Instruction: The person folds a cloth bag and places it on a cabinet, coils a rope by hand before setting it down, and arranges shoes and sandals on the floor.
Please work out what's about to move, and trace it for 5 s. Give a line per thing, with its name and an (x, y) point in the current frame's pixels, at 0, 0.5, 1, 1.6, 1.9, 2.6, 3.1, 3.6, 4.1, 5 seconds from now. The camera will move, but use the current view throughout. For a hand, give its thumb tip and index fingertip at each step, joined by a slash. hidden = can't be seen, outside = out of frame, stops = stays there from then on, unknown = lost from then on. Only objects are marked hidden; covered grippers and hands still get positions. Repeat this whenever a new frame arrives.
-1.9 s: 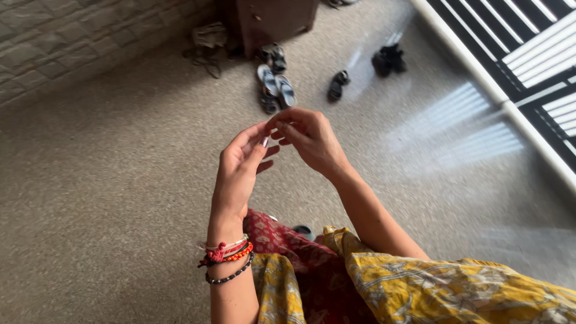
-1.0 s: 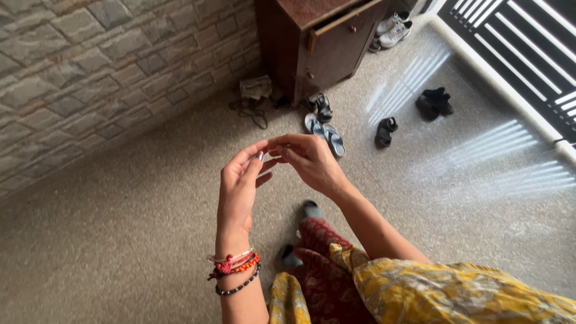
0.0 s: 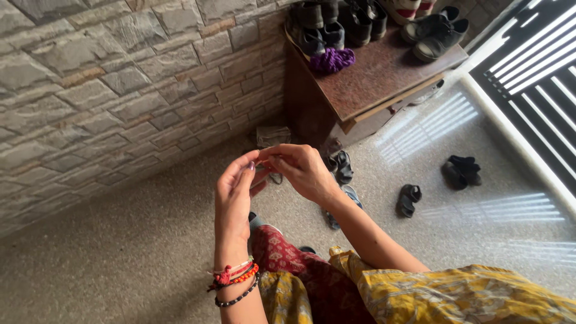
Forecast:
white woven cloth bag: (274, 136) (274, 136) (274, 136) (274, 136) (274, 136) (274, 136) (274, 136) (263, 130) (253, 130) (232, 108)
left hand: (252, 163)/(258, 152) (224, 91)/(231, 85) (224, 67)/(230, 64) (219, 74)/(225, 73) (209, 82)/(214, 81) (223, 104)/(223, 100) (227, 107)/(228, 101) (226, 102)/(227, 96) (222, 104)/(223, 100) (218, 77)/(208, 78)
right hand: (270, 158)/(260, 155) (240, 85)/(235, 83) (249, 66)/(244, 62) (249, 72)/(244, 72) (240, 79)/(236, 79) (253, 116)/(249, 115) (263, 128)/(261, 129) (263, 126)/(264, 124) (258, 120)/(254, 118) (239, 52)/(230, 45)

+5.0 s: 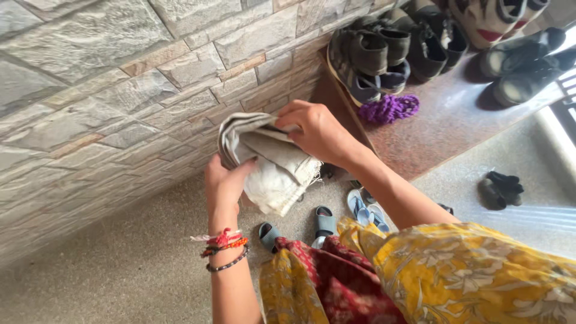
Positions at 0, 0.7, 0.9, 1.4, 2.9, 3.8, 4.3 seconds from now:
white woven cloth bag: (268, 162) (314, 151) (305, 142) (309, 166) (362, 147) (345, 154) (369, 160)
left hand: (256, 162)/(240, 152) (305, 167)/(302, 137) (272, 169)/(283, 163) (257, 170)/(270, 160) (325, 154)/(324, 151) (325, 182)/(311, 159) (351, 187)/(334, 165)
right hand: (291, 136)/(278, 126) (333, 222)/(313, 197) (321, 221)/(307, 204) (378, 146)/(354, 104) (425, 162)/(403, 140) (418, 132)/(417, 103) (405, 144)/(407, 109)

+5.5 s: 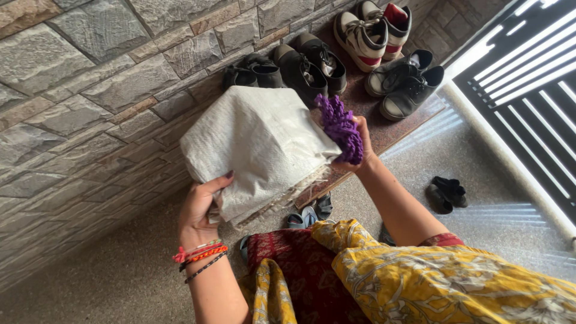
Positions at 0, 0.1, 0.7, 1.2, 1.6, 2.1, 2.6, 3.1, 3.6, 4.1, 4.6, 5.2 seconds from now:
white woven cloth bag: (259, 151) (269, 150) (314, 150) (312, 145) (306, 145) (312, 137) (312, 137) (312, 137) (312, 146) (312, 155) (301, 156) (295, 153)
purple rope bundle: (340, 129) (349, 131) (362, 132) (353, 128) (339, 108) (330, 108) (333, 98) (334, 97) (368, 101) (371, 115) (357, 126) (357, 126)
left hand: (229, 175)/(230, 169) (239, 176)/(240, 173) (288, 174)/(279, 171) (293, 169)/(281, 169) (291, 169)/(280, 167) (301, 145)/(289, 118) (324, 163)/(319, 138) (325, 164)/(317, 136) (313, 190)/(313, 153) (302, 158)/(310, 152) (269, 131)/(275, 120) (285, 140)/(283, 110)
right hand: (355, 119)/(321, 124) (361, 121)/(331, 127) (355, 132)/(355, 125) (351, 135)/(357, 128) (337, 132)/(344, 114) (329, 136)/(333, 115) (333, 140)/(332, 114) (333, 141)/(332, 113) (355, 126)/(372, 108) (365, 123)/(376, 112) (312, 144)/(310, 136) (291, 130)/(292, 122)

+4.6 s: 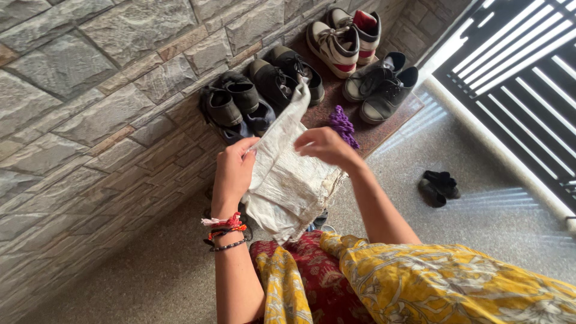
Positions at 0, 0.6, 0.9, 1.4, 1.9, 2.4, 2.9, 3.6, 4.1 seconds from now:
white woven cloth bag: (288, 171) (282, 168) (279, 162) (265, 160) (251, 149) (256, 134) (275, 135) (268, 158) (269, 166)
left hand: (253, 149)/(257, 138) (270, 157)/(263, 127) (256, 155)/(253, 140) (238, 135)/(237, 143) (198, 129)/(212, 155) (152, 155)/(167, 185) (194, 172)/(170, 172) (238, 121)/(233, 126) (244, 122)/(242, 119)
right hand: (299, 153)/(296, 145) (275, 145)/(275, 135) (284, 124)/(278, 120) (268, 98)/(261, 93) (270, 101)/(265, 89) (343, 60)/(346, 49) (357, 52)/(353, 39) (263, 93)/(280, 81) (263, 99)/(238, 100)

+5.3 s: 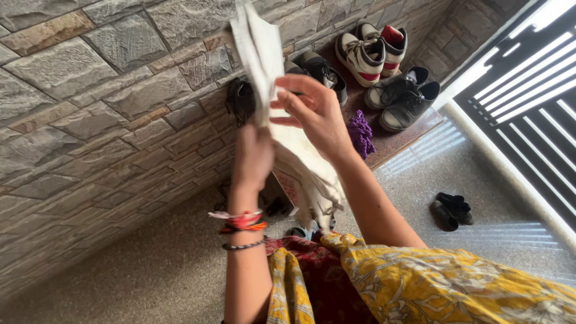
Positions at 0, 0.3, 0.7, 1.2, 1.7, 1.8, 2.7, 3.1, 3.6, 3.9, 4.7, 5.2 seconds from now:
white woven cloth bag: (284, 126) (281, 114) (283, 119) (301, 129) (290, 130) (292, 123) (297, 162) (298, 176) (299, 168) (305, 162) (302, 159) (310, 158)
left hand: (268, 129)/(274, 122) (248, 130)/(257, 122) (264, 130)/(266, 132) (282, 129)/(285, 125) (284, 122)/(284, 107) (281, 124)/(280, 110) (227, 161)/(234, 160) (229, 147)/(234, 150) (224, 151)/(229, 153) (258, 164)/(229, 144) (264, 165)/(243, 145) (282, 178)/(253, 159)
right hand: (284, 96)/(282, 79) (278, 147)/(272, 119) (290, 131)/(292, 130) (308, 114)/(306, 106) (291, 140)/(284, 132) (288, 141)/(281, 134) (332, 124)/(332, 104) (348, 115)/(338, 111) (354, 109)/(348, 108) (357, 110)/(346, 112) (354, 132)/(343, 128) (358, 132)/(364, 115)

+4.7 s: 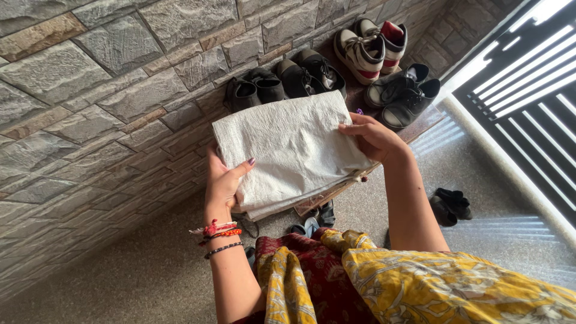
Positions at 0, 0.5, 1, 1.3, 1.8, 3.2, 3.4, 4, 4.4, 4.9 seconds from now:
white woven cloth bag: (290, 153) (299, 152) (301, 163) stops
purple rope bundle: (359, 112) (359, 112) (359, 112) (359, 112) (359, 112) (335, 136) (333, 138) (327, 140) stops
left hand: (251, 161)/(228, 141) (270, 173)/(240, 154) (282, 178)/(245, 162) (286, 175)/(253, 152) (309, 179)/(316, 158) (308, 184)/(314, 163) (305, 174)/(302, 151) (207, 181)/(199, 159) (135, 214)/(133, 194) (136, 229)/(139, 214)
right hand: (340, 125)/(330, 120) (346, 123)/(352, 106) (340, 133)/(335, 129) (339, 134)/(335, 121) (341, 133)/(344, 126) (336, 150)/(332, 125) (319, 154)/(328, 130) (206, 169)/(203, 146) (141, 208)/(135, 190) (142, 219)/(140, 210)

